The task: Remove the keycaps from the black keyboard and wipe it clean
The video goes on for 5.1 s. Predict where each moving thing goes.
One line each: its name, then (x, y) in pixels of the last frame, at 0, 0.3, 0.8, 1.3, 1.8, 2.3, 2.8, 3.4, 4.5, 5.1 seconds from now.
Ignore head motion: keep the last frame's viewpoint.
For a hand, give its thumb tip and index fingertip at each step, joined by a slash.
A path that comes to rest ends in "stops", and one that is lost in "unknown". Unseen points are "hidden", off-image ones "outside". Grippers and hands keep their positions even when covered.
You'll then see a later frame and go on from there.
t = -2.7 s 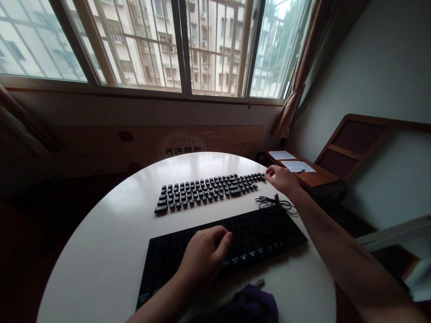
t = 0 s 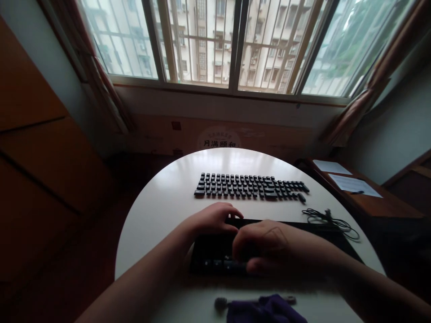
metal wire keycap puller: (264, 244) (218, 235) (218, 242) (219, 253) (215, 241) (212, 271) (212, 277) (218, 243) (222, 261) (243, 231)
small black keycap: hidden hidden hidden hidden hidden hidden hidden hidden (192, 273) (213, 244)
left hand: (236, 232)/(243, 220) (235, 222)/(238, 220) (233, 217)/(236, 217) (234, 220)/(237, 219) (234, 221)/(237, 219) (235, 221)/(237, 219) (234, 222)/(237, 220) (235, 223)/(238, 220) (236, 223)/(239, 221) (236, 214)/(237, 215)
right hand: (243, 265)/(235, 256) (207, 246)/(207, 248) (203, 256)/(205, 258) (199, 270)/(205, 268) (201, 252)/(205, 257) (195, 290)/(201, 281) (194, 287)/(202, 283) (202, 256)/(206, 262) (202, 272)/(205, 274) (228, 237)/(229, 240)

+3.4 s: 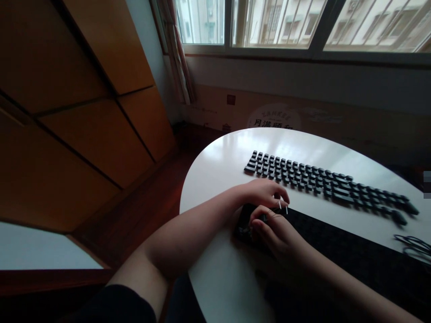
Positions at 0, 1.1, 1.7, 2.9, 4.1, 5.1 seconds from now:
metal wire keycap puller: (267, 218) (273, 236) (308, 219) (336, 232) (346, 247) (352, 247)
small black keycap: hidden (240, 232) (268, 217) (302, 209) (242, 171) (246, 172)
left hand: (285, 207)/(287, 206) (287, 208)/(289, 207) (292, 199)/(290, 200) (299, 219)/(310, 214) (243, 176)/(246, 175) (267, 173)/(266, 175)
right hand: (250, 222)/(251, 229) (250, 236)/(251, 238) (288, 218)/(285, 221) (316, 228)/(313, 231) (321, 239)/(322, 240) (322, 240)/(321, 239)

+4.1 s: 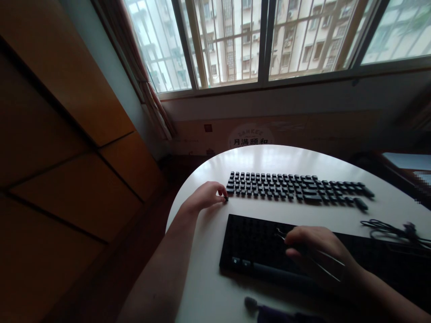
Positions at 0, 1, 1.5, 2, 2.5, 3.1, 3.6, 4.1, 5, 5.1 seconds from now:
metal wire keycap puller: (308, 252) (312, 250) (256, 242) (254, 258) (258, 260) (309, 236) (304, 235) (309, 236) (304, 239) (306, 240)
small black keycap: (236, 262) (236, 262) (236, 262) (236, 263) (238, 264) (282, 239) (271, 226) (241, 192) (233, 196) (234, 196)
left hand: (225, 201)/(227, 200) (242, 195)/(242, 197) (269, 220)/(270, 221) (268, 221)/(271, 223) (269, 221)/(272, 222) (277, 228)/(276, 226) (281, 241)/(285, 233) (246, 200)/(254, 196) (232, 199)/(239, 198) (232, 199)/(239, 198)
right hand: (288, 251)/(290, 251) (288, 251)/(290, 250) (244, 248)/(249, 255) (237, 267)/(244, 273) (242, 265)/(246, 268) (287, 240)/(293, 246) (285, 239)/(289, 242) (289, 232)/(296, 235) (286, 240)/(293, 242) (287, 240)/(293, 243)

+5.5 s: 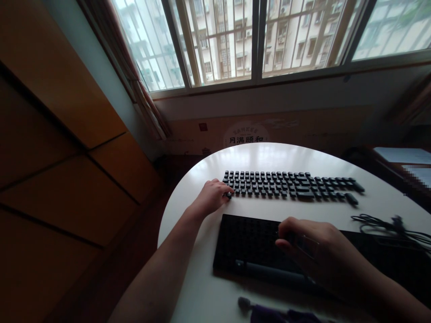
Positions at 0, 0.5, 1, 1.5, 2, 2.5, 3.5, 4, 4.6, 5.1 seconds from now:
metal wire keycap puller: (298, 240) (281, 242) (262, 247) (256, 272) (268, 248) (291, 219) (301, 220) (300, 226) (303, 228) (304, 229)
small black keycap: (240, 264) (240, 264) (240, 264) (241, 267) (242, 261) (266, 221) (230, 178) (237, 197) stops
left hand: (226, 197)/(234, 193) (251, 203)/(254, 203) (263, 219)/(265, 219) (263, 219)/(265, 220) (263, 217)/(264, 217) (272, 227)/(273, 221) (228, 183)/(236, 180) (236, 199)/(242, 198) (234, 198)/(240, 196) (232, 191)/(237, 188)
right hand: (278, 241)/(285, 244) (268, 247)/(269, 253) (248, 253)/(252, 261) (241, 279)/(248, 281) (257, 249)/(259, 255) (277, 221)/(278, 224) (285, 218)/(285, 220) (281, 223)/(283, 225) (285, 229)/(287, 232) (287, 230)/(290, 232)

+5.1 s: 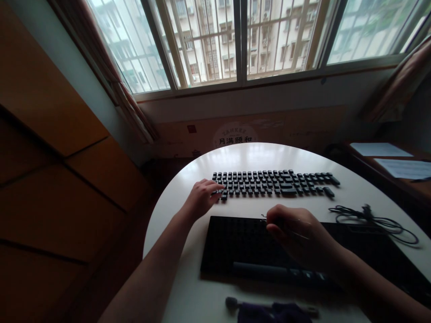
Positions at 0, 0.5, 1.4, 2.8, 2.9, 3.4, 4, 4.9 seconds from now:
metal wire keycap puller: (283, 226) (288, 216) (286, 240) (282, 253) (282, 252) (280, 284) (282, 274) (279, 275)
left hand: (219, 193)/(224, 190) (239, 206)/(238, 209) (272, 237)/(272, 223) (267, 238)/(267, 222) stops
right hand: (267, 228)/(271, 230) (272, 217)/(275, 219) (275, 245)/(277, 251) (263, 263)/(269, 269) (264, 262)/(270, 269) (261, 289)/(268, 289) (264, 281)/(268, 280) (267, 283)/(269, 280)

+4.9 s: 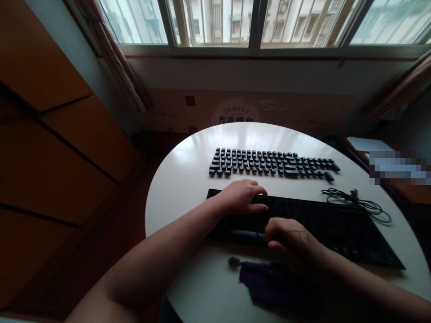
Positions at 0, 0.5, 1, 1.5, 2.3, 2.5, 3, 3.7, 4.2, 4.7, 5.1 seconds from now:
metal wire keycap puller: (283, 239) (285, 238) (295, 227) (293, 224) (293, 233) (293, 242) (271, 272) (291, 251) (295, 234) (285, 236) (358, 213)
black spacebar keycap: (256, 236) (256, 237) (260, 230) (260, 226) (262, 231) (262, 231) (258, 232) (257, 231) (253, 225) (248, 213) (261, 232)
small black keycap: hidden hidden hidden hidden hidden hidden hidden hidden hidden (260, 217) (340, 208)
left hand: (266, 210)/(266, 197) (266, 210)/(266, 197) (267, 209)/(267, 197) (252, 234)/(243, 225) (249, 236)/(232, 233) (249, 236)/(231, 234) (248, 237)/(232, 233) (247, 237)/(233, 232) (234, 220)/(249, 217) (232, 218)/(253, 214) (233, 234)/(258, 223)
right hand: (272, 245)/(271, 244) (271, 244)/(270, 243) (276, 234)/(276, 236) (272, 230)/(273, 231) (279, 236)/(279, 238) (278, 247)/(279, 246) (262, 275)/(266, 269) (268, 253)/(271, 255) (275, 237)/(273, 238) (265, 237)/(262, 236) (381, 214)/(346, 223)

